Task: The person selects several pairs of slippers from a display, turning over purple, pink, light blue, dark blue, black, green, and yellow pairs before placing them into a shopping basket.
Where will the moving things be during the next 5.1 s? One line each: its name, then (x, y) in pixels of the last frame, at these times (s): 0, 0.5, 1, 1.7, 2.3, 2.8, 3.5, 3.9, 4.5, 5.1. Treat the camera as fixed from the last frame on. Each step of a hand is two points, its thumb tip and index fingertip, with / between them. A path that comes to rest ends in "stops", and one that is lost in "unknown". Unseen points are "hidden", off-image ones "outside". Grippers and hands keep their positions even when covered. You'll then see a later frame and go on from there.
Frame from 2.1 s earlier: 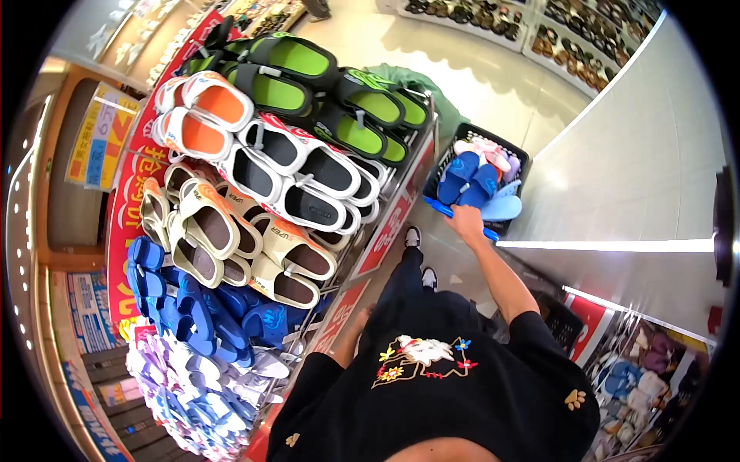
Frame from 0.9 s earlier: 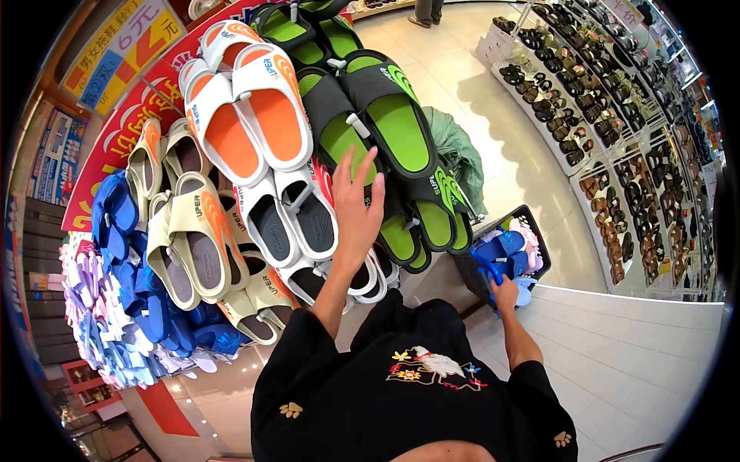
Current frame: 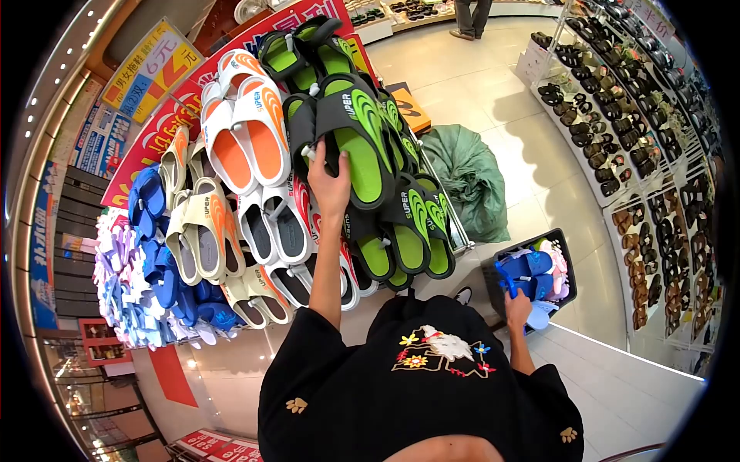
black and green pair of slippers: (341, 141) (320, 148) (438, 146) (554, 213) (565, 234) (564, 252) (584, 290) (574, 284) (568, 289) (568, 289)
black wheeled shopping basket with blue handle: (531, 276) (548, 274) (562, 275) (579, 293) (578, 300) (578, 301) (585, 305) (574, 296) (576, 291) (581, 291)
left hand: (345, 153)/(327, 139) (334, 172)/(326, 154) (464, 179)/(462, 161) (570, 226)/(566, 212) (574, 240)/(576, 234) (580, 258)/(577, 245) (595, 297)/(592, 284) (570, 300)/(579, 287) (565, 306)/(565, 299) (559, 291)/(558, 290)
right hand: (509, 291)/(517, 296) (520, 287)/(525, 292) (520, 290)/(526, 291) (529, 298)/(533, 293) (526, 296)/(531, 297) (528, 297)/(533, 297) (534, 303)/(537, 296) (522, 295)/(526, 292) (521, 299)/(524, 290) (531, 307)/(533, 299)

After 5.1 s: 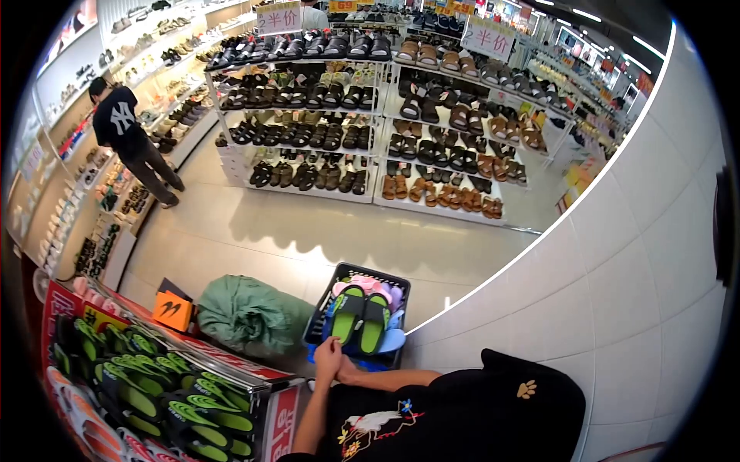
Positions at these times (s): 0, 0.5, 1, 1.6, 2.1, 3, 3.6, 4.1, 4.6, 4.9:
black wheeled shopping basket with blue handle: (360, 314) (362, 308) (361, 280) (349, 257) (346, 236) (341, 218) (342, 217) (327, 204) (292, 190) (273, 189)
left hand: (336, 340)/(338, 338) (337, 345)/(339, 348) (352, 318)/(351, 325) (366, 294)/(363, 302) (365, 267)/(363, 273) (351, 244)/(349, 252) (352, 246)/(350, 259) (340, 230)/(340, 243) (314, 208)/(316, 219) (302, 198)/(305, 207)
right hand: (337, 371)/(333, 363) (328, 362)/(328, 361) (345, 337)/(349, 336) (365, 319)/(369, 314) (364, 295)/(367, 287) (355, 271)/(355, 261) (361, 261)/(364, 252) (352, 240)/(353, 234) (324, 219)/(328, 214) (313, 205)/(317, 200)

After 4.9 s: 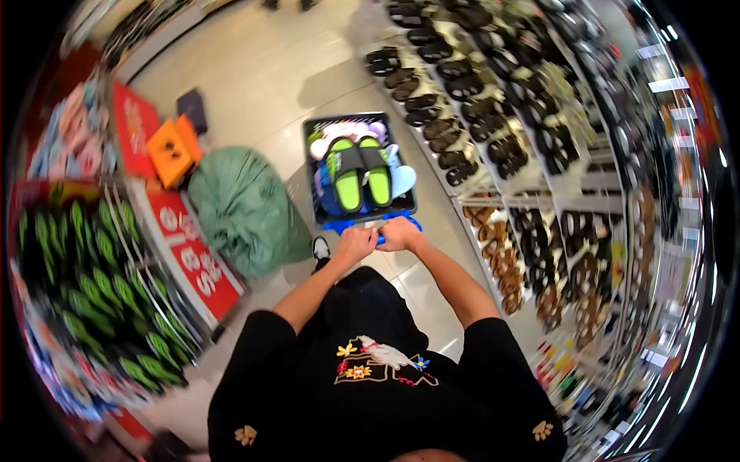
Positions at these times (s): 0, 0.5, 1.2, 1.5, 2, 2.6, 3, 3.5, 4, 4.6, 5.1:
black wheeled shopping basket with blue handle: (358, 170) (339, 130) (315, 75) (280, 61) (246, 52) (222, 29) (214, 14) (202, 14) (186, 18) (168, 20) (158, 25)
left hand: (376, 231)/(369, 238) (375, 179)/(370, 190) (346, 103)/(344, 116) (316, 79)/(314, 92) (289, 53)/(291, 64) (250, 30)/(252, 39) (229, 22)/(229, 29) (210, 24)/(210, 31) (196, 21)/(198, 28) (182, 16)/(185, 20) (170, 22)/(172, 25)
right hand: (378, 246)/(390, 238) (381, 194)/(389, 185) (358, 116)/(358, 109) (326, 88)/(324, 82) (299, 63)/(296, 57) (259, 36)/(259, 32) (237, 26)/(237, 24) (216, 24)/(217, 22) (202, 22)/(203, 21) (188, 15)/(187, 15) (177, 18)/(175, 19)

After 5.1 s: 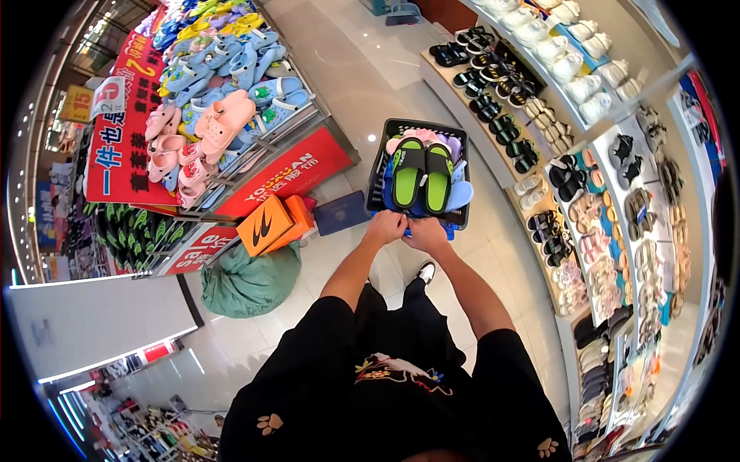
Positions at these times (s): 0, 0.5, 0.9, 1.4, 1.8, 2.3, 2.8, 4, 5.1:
black wheeled shopping basket with blue handle: (420, 174) (419, 143) (411, 113) (401, 87) (397, 69) (395, 43) (380, 33) (340, 13) outside
left hand: (404, 217)/(399, 222) (410, 183)/(404, 192) (414, 154)/(410, 161) (412, 120)/(409, 129) (408, 96)/(406, 106) (397, 67)/(395, 76) (388, 53)/(387, 62) (354, 23)/(355, 30) (330, 11)/(330, 18)
right hand: (404, 236)/(412, 225) (411, 200)/(417, 192) (415, 169)/(421, 159) (415, 136)/(419, 127) (413, 113)/(414, 106) (406, 80)/(412, 76) (397, 62)/(404, 58) (361, 31)/(364, 29) (337, 15)/(341, 13)

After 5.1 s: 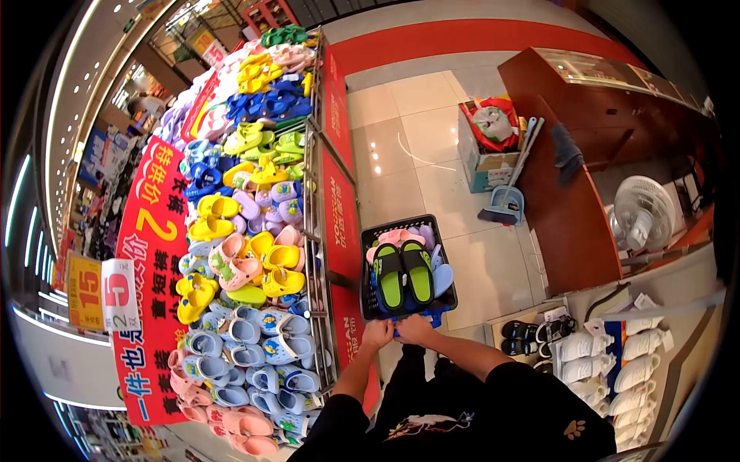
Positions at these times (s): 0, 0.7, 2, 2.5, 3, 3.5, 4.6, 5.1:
black wheeled shopping basket with blue handle: (405, 268) (384, 228) (378, 155) (377, 140) (364, 124) (357, 111) (361, 83) (355, 75)
left hand: (392, 321)/(388, 328) (382, 268)/(380, 276) (374, 184)/(372, 193) (370, 169)/(368, 178) (364, 146)/(363, 154) (358, 129)/(357, 137) (352, 101)/(350, 108) (350, 89)/(349, 95)
right hand: (397, 338)/(405, 329) (389, 288)/(396, 277) (379, 200)/(386, 193) (376, 180)/(382, 175) (368, 158)/(374, 151) (363, 141)/(369, 135) (356, 109)/(361, 106) (352, 95)/(356, 93)

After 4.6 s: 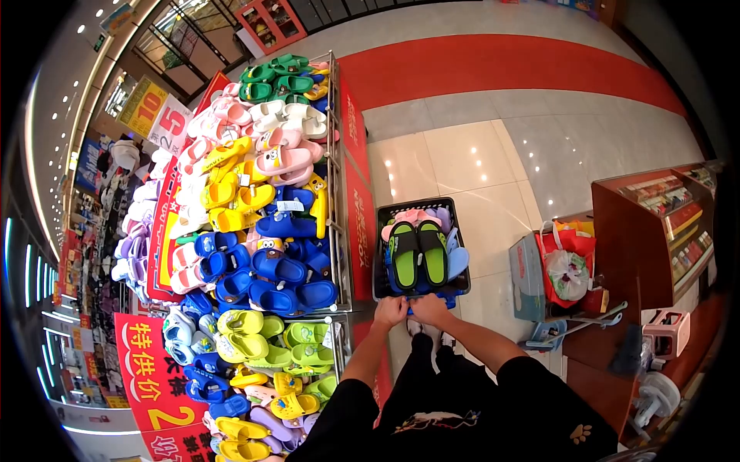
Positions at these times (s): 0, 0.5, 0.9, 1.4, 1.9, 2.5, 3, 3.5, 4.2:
black wheeled shopping basket with blue handle: (420, 249) (407, 223) (397, 198) (395, 168) (400, 137) (398, 121) (384, 107) (377, 99) (379, 83)
left hand: (406, 298)/(402, 305) (401, 264)/(398, 270) (398, 236)/(395, 244) (396, 201)/(395, 208) (396, 167)/(394, 175) (393, 148)/(391, 156) (387, 129)/(386, 136) (383, 118)/(382, 124) (378, 99)/(377, 105)
right hand: (412, 316)/(419, 308) (405, 281)/(411, 271) (403, 254)/(408, 244) (401, 217)/(405, 206) (400, 184)/(405, 175) (400, 163)/(406, 156) (393, 143)/(398, 137) (388, 129)/(393, 123) (382, 110)/(386, 104)

